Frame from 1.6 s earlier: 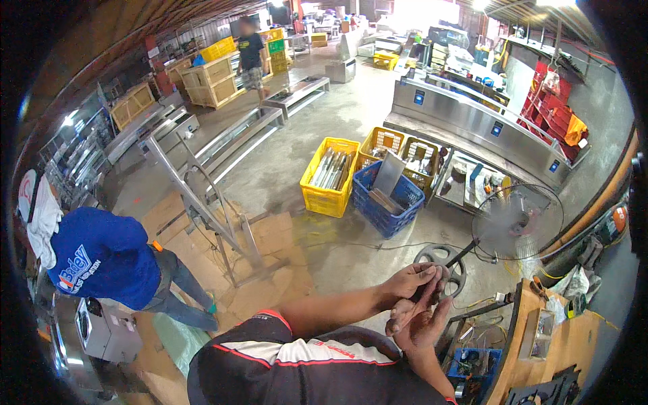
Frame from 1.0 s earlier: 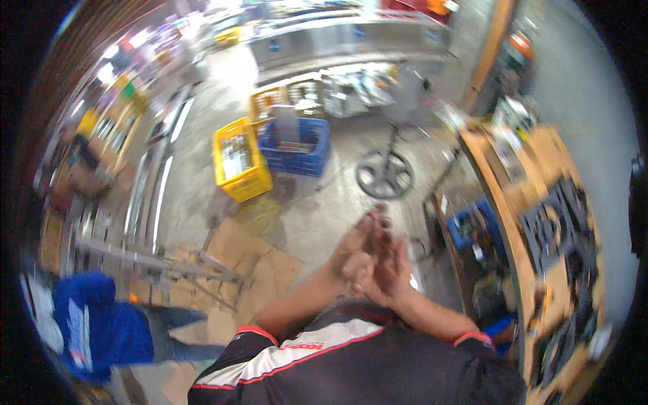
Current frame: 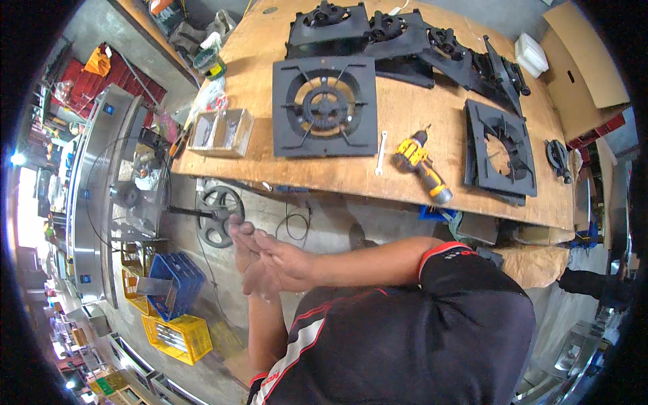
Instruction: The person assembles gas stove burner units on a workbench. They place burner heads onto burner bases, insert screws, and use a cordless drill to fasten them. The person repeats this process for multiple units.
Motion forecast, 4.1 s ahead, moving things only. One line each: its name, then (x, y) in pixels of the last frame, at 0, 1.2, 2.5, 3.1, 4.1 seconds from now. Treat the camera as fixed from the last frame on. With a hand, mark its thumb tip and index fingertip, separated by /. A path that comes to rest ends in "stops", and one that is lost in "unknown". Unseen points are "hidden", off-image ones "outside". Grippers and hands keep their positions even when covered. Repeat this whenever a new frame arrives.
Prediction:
assembled black burner unit: (324, 107) (328, 109) (329, 68) (433, 47) (505, 61)
left hand: (226, 241)/(234, 223) (279, 109)/(270, 105) (243, 44)/(281, 45) (442, 5)/(446, 25) (511, 60)/(505, 50)
right hand: (259, 235)/(234, 248) (434, 167)/(436, 176) (400, 85)/(393, 97) (511, 133)/(512, 133) (507, 280)/(506, 282)

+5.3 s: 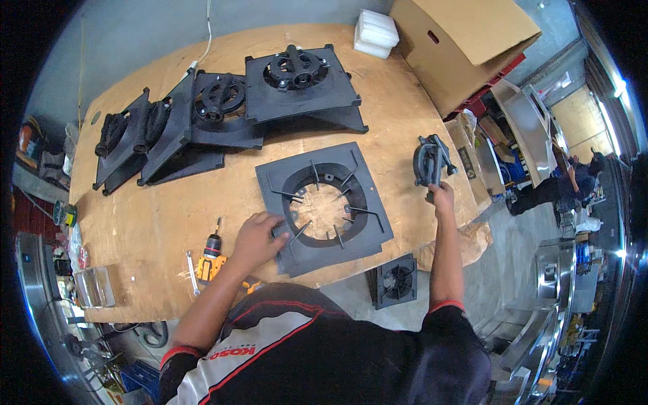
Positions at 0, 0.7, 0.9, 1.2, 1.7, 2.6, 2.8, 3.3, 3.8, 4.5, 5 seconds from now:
round cast-iron burner head: (430, 162) (403, 296) (394, 290) (383, 294) (308, 274) (167, 272) (156, 270) (154, 271) (178, 268) (163, 268) (163, 268)
square black burner base: (322, 208) (322, 207) (317, 202) (314, 209) (235, 220) (88, 290) (85, 297) (108, 277) (130, 276) (169, 265) (162, 267)
left hand: (284, 236)/(279, 220) (302, 231)/(299, 219) (298, 226)/(294, 215) (288, 223)/(287, 219) (195, 271)/(198, 264) (67, 275)/(83, 274) (64, 276)/(80, 276) (98, 260)/(106, 262) (126, 266)/(124, 264) (185, 270)/(171, 259) (155, 245)/(152, 231)
right hand: (430, 186)/(431, 186) (404, 299)/(396, 292) (392, 303)/(384, 293) (385, 308)/(369, 297) (317, 281)/(299, 278) (171, 282)/(167, 273) (174, 283)/(167, 273) (168, 268)/(161, 264) (198, 272)/(196, 256) (195, 274)/(189, 278) (171, 272)/(179, 259)

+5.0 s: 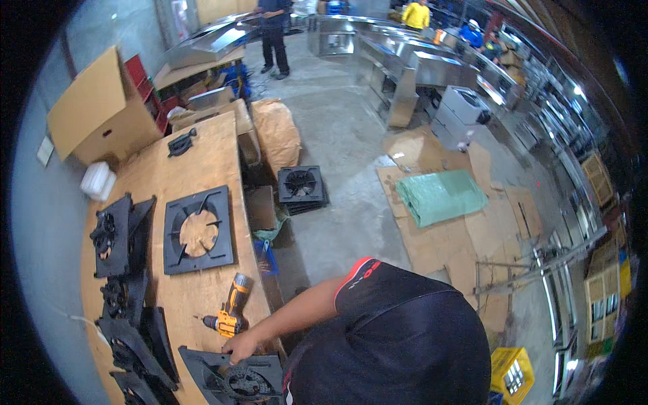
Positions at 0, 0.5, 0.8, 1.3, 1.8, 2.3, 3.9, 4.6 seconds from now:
square black burner base: (238, 380) (236, 371) (237, 377) outside stops
left hand: (219, 382)/(214, 387) (219, 366)/(217, 366) (218, 384)/(220, 379) outside outside outside outside outside
right hand: (234, 367)/(229, 360) (233, 352)/(230, 350) (239, 358)/(230, 353) (243, 375)/(240, 374) (240, 373)/(233, 368) (239, 373)/(224, 362) (236, 355)/(230, 348) (241, 337)/(233, 332)

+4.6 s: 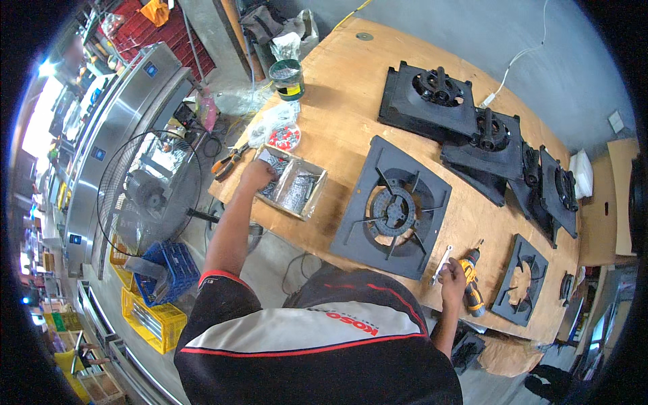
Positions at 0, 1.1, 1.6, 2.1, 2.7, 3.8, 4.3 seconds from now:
small metal screw: hidden (375, 264) (368, 230) (374, 233) (377, 231) hidden hidden
left hand: (275, 178)/(270, 177) (376, 266)/(375, 266) (324, 210)/(332, 217) (354, 215)/(361, 221) (337, 218)/(341, 222) (381, 166)/(383, 176) (369, 173)/(379, 177)
right hand: (444, 268)/(449, 260) (385, 270)/(385, 262) (374, 237)/(376, 233) (374, 240)/(379, 237) (383, 230)/(386, 227) (399, 188)/(402, 185) (395, 188)/(399, 185)

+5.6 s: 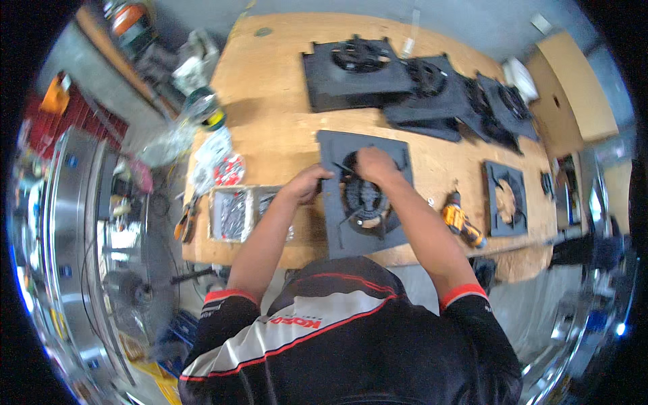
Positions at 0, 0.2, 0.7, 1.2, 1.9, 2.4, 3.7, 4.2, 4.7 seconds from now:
small metal screw: hidden hidden hidden hidden (369, 220) (414, 189) (398, 196) stops
left hand: (333, 172)/(341, 173) (329, 171)/(331, 169) (237, 221)/(234, 220) (234, 226)/(230, 216) (353, 224)/(345, 203) (331, 210)/(330, 197) (324, 211)/(329, 200) (319, 203)/(327, 197) (320, 203)/(326, 197)
right hand: (364, 166)/(366, 165) (368, 166)/(372, 163) (372, 171)/(373, 166) (419, 231)/(420, 229) (362, 233)/(359, 221) (403, 194)/(404, 189) (389, 198)/(388, 191) stops

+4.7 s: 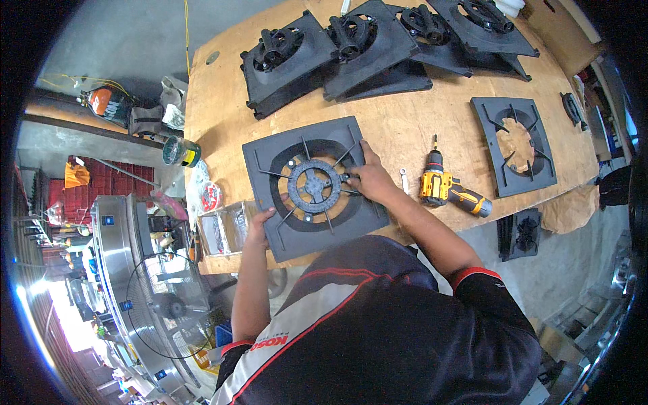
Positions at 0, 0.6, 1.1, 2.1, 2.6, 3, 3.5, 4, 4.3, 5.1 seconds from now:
yellow cordless drill: (446, 189) (446, 189) (446, 189) (446, 189) (451, 182) (432, 188) (342, 158) (342, 158) (351, 150) (352, 147)
round cast-iron burner head: (314, 187) (312, 188) (312, 188) (312, 188) (312, 188) (311, 187) (300, 188) (302, 188) (294, 189) (318, 186)
square black burner base: (314, 187) (313, 187) (314, 185) (314, 185) (314, 185) (315, 185) (305, 188) (307, 187) (299, 188) (323, 185)
left hand: (272, 209)/(285, 198) (221, 210)/(225, 214) (253, 233)/(252, 231) (240, 223)/(236, 219) (279, 189)/(278, 189) (286, 175)/(290, 174) (299, 160)/(319, 161) (299, 163)/(320, 162) (291, 158)/(314, 153) (314, 157)/(336, 156)
right hand: (350, 183)/(347, 171) (369, 170)/(370, 161) (402, 180)/(399, 170) (418, 191)/(417, 177) (459, 200)/(462, 172) (419, 210)/(426, 190) (339, 175)/(342, 174) (340, 177)/(342, 175) (353, 170)/(348, 151) (352, 169)/(349, 155)

